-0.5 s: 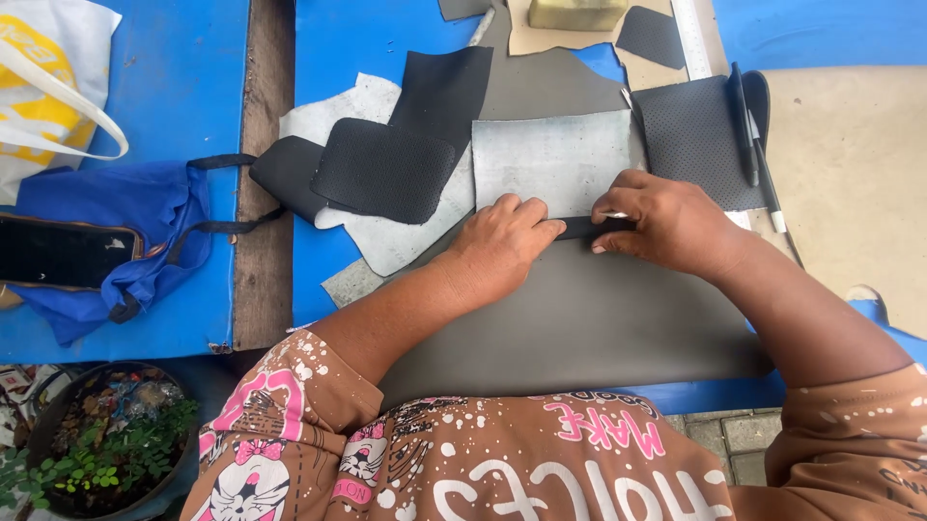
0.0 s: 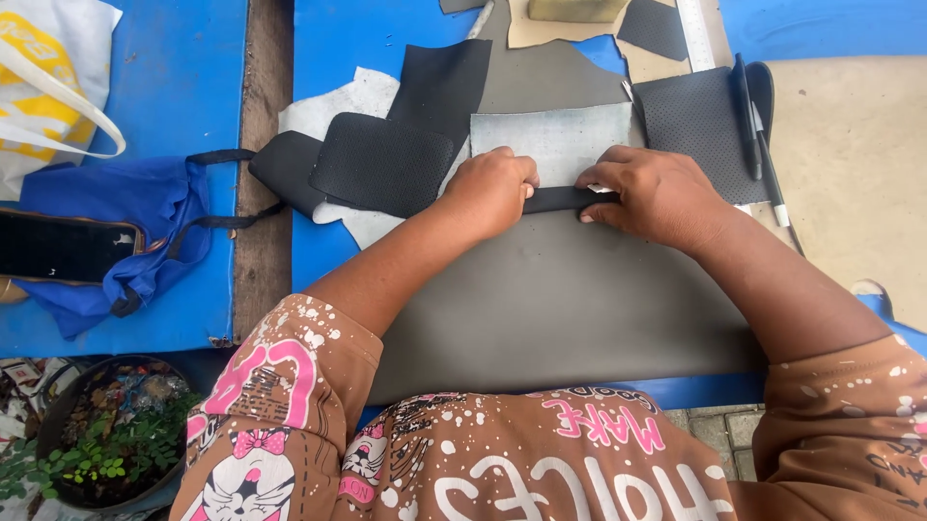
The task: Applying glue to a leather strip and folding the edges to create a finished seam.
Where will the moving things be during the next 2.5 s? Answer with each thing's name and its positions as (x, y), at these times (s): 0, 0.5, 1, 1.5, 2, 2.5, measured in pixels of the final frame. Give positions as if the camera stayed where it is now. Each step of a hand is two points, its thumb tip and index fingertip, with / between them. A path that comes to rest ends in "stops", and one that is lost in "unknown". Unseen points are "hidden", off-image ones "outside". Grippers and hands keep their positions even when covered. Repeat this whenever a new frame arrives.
black leather piece with light gray backing and folded edge: (552, 162) (552, 184) (539, 193) (552, 188) (551, 186) (548, 181)
small white glue tube: (600, 188) (602, 208) (541, 166) (599, 178) (595, 211) (596, 214)
left hand: (525, 188)/(526, 189) (553, 289)/(550, 232) (556, 299)/(551, 233) (556, 299)/(551, 233) (557, 293)/(550, 226) (531, 236)/(528, 227)
right hand: (590, 215)/(591, 186) (588, 224)/(586, 208) (524, 176)/(510, 157) (580, 188)/(581, 184) (581, 238)/(589, 209) (579, 230)/(584, 212)

